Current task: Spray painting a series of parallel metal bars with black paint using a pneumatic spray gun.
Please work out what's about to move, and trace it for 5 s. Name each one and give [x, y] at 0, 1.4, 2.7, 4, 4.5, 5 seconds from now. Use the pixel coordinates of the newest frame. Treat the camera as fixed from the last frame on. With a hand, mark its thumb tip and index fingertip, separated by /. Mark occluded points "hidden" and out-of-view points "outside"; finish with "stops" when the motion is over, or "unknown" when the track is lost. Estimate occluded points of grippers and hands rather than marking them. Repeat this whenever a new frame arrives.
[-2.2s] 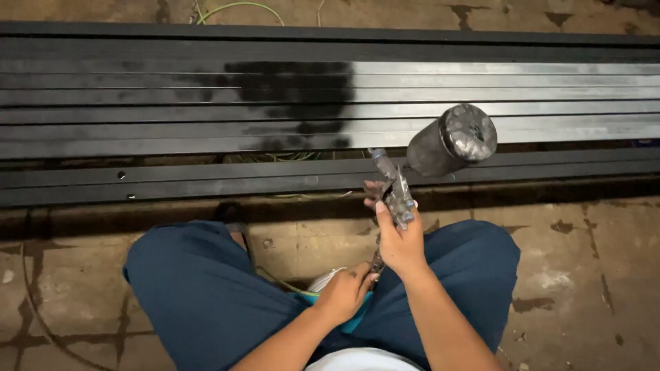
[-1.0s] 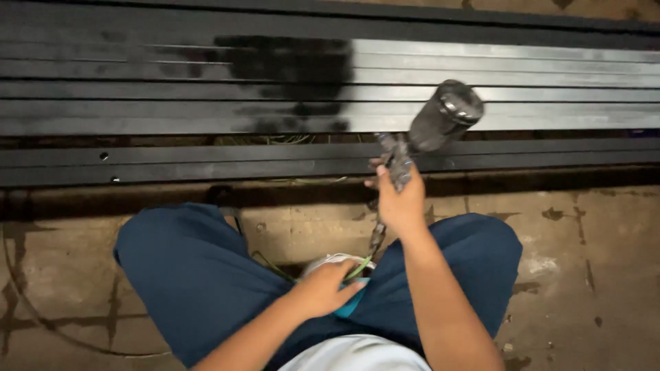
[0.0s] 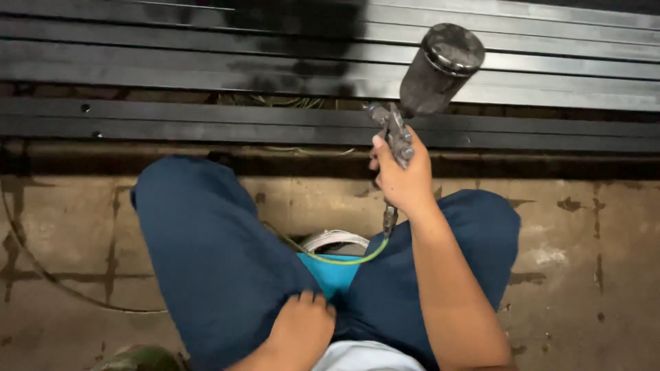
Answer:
metal spray gun with paint cup: [406, 117] [412, 117] [434, 128] [418, 123] [395, 121] [416, 123]
left hand: [326, 318]/[325, 319] [326, 312]/[324, 309] [314, 265]/[321, 248] [317, 260]/[317, 247] stops
right hand: [377, 137]/[380, 140] [384, 130]/[383, 129] [404, 146]/[405, 162] [398, 144]/[396, 149] [375, 140]/[371, 156] [395, 141]/[389, 151]

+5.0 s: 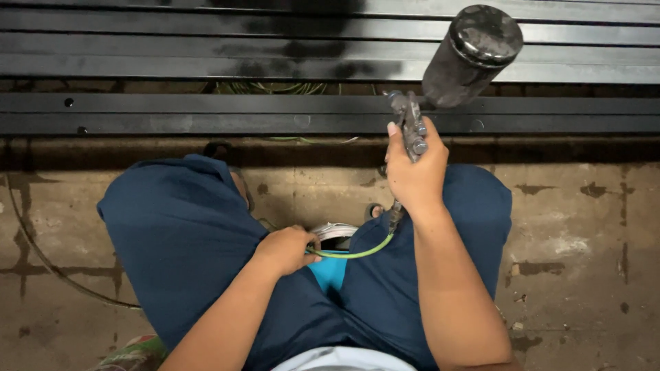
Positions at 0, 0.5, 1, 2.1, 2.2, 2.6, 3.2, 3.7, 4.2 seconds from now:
metal spray gun with paint cup: [422, 107] [405, 106] [404, 106] [470, 104] [475, 104] [459, 107] [421, 105] [446, 105] [447, 102]
green air hose: [351, 256] [350, 257] [350, 257] [366, 256] [369, 260] [369, 265] [357, 267] [361, 261] [364, 259]
right hand: [398, 128]/[392, 140] [383, 130]/[379, 145] [380, 129]/[376, 142] [440, 122]/[439, 135] [442, 117]/[438, 135] [431, 127]/[427, 143] [386, 136]/[390, 140] [408, 127]/[408, 130] [411, 124]/[411, 132]

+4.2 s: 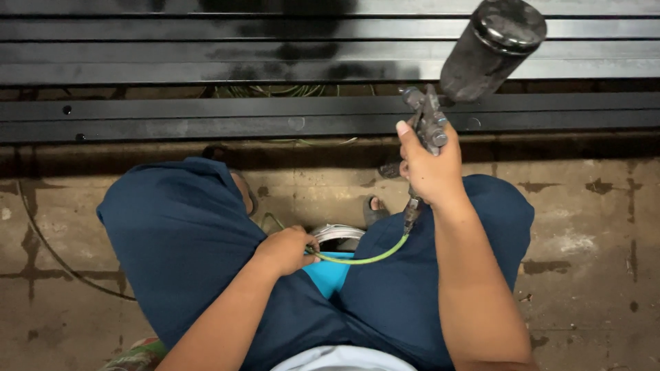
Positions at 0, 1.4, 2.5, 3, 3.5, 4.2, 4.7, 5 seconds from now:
metal spray gun with paint cup: [438, 102] [442, 96] [464, 99] [463, 99] [463, 97] [426, 102] [408, 102] [391, 99]
right hand: [403, 124]/[403, 132] [408, 117]/[406, 122] [431, 120]/[429, 125] [430, 122]/[428, 128] [432, 121]/[427, 131] [402, 131]/[394, 133] [385, 132]/[378, 134] [369, 131]/[364, 134]

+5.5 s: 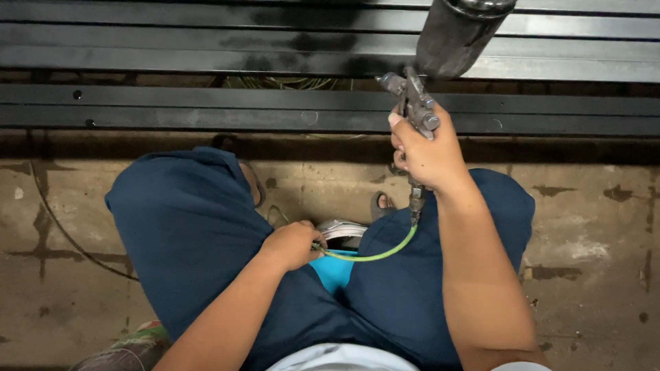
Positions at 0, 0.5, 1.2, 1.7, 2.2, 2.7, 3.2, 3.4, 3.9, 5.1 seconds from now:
metal spray gun with paint cup: [422, 85] [447, 85] [482, 83] [509, 59] [453, 53] [419, 46] [443, 46] [462, 49] [512, 51] [453, 55]
green air hose: [370, 259] [374, 257] [381, 255] [395, 242] [385, 246] [379, 244] [383, 243] [389, 243] [400, 242] [398, 253]
right hand: [393, 117]/[389, 117] [416, 113]/[410, 112] [448, 107]/[442, 107] [471, 79]/[469, 78] [421, 83]/[417, 87] [390, 80]/[389, 79] [413, 77]/[411, 80] [430, 79]/[428, 81] [472, 77]/[470, 78] [427, 92]/[419, 90]

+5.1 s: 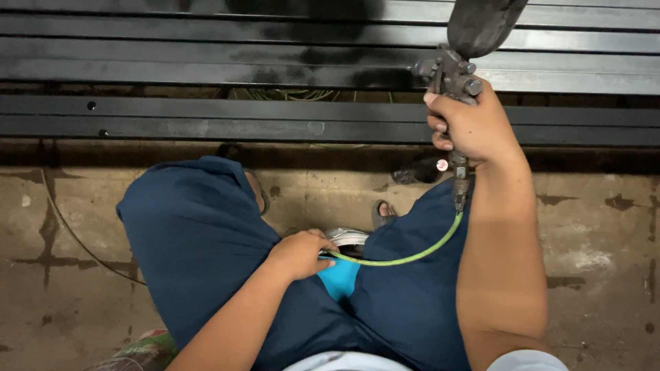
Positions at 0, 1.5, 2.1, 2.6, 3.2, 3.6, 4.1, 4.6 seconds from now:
metal spray gun with paint cup: [457, 68] [478, 68] [508, 70] [505, 68] [458, 66] [445, 61] [454, 60] [527, 65]
green air hose: [402, 261] [406, 264] [411, 261] [412, 259] [405, 263] [403, 262] [405, 260] [424, 267]
right hand: [431, 103]/[423, 101] [447, 104]/[437, 102] [472, 101]/[468, 103] [469, 93]/[486, 101] [429, 95]/[436, 101] [417, 91]/[422, 92] [424, 87]/[430, 93] [491, 92]/[499, 96]

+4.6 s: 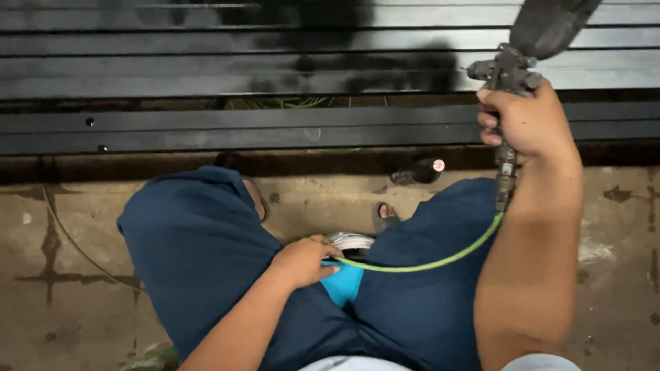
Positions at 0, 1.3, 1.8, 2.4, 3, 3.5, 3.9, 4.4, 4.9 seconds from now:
metal spray gun with paint cup: [516, 65] [478, 54] [433, 54] [456, 59] [507, 59] [509, 59] [502, 37] [456, 43] [422, 41]
green air hose: [425, 267] [406, 257] [390, 255] [400, 253] [406, 244] [400, 252] [399, 237] [398, 248] [390, 245]
left hand: [336, 269]/[342, 256] [335, 270]/[333, 257] [331, 266]/[331, 256] [333, 267]/[333, 255] [337, 272]/[340, 252] [340, 266]/[337, 254] [350, 263]/[347, 243] [349, 265]/[347, 251] [349, 267]/[344, 252]
right hand: [482, 92]/[490, 96] [447, 71]/[451, 82] [403, 76]/[405, 88] [428, 79]/[428, 95] [477, 67]/[467, 74] [479, 76]/[503, 49] [469, 56]/[480, 22] [429, 61]/[430, 27] [396, 55]/[396, 24]

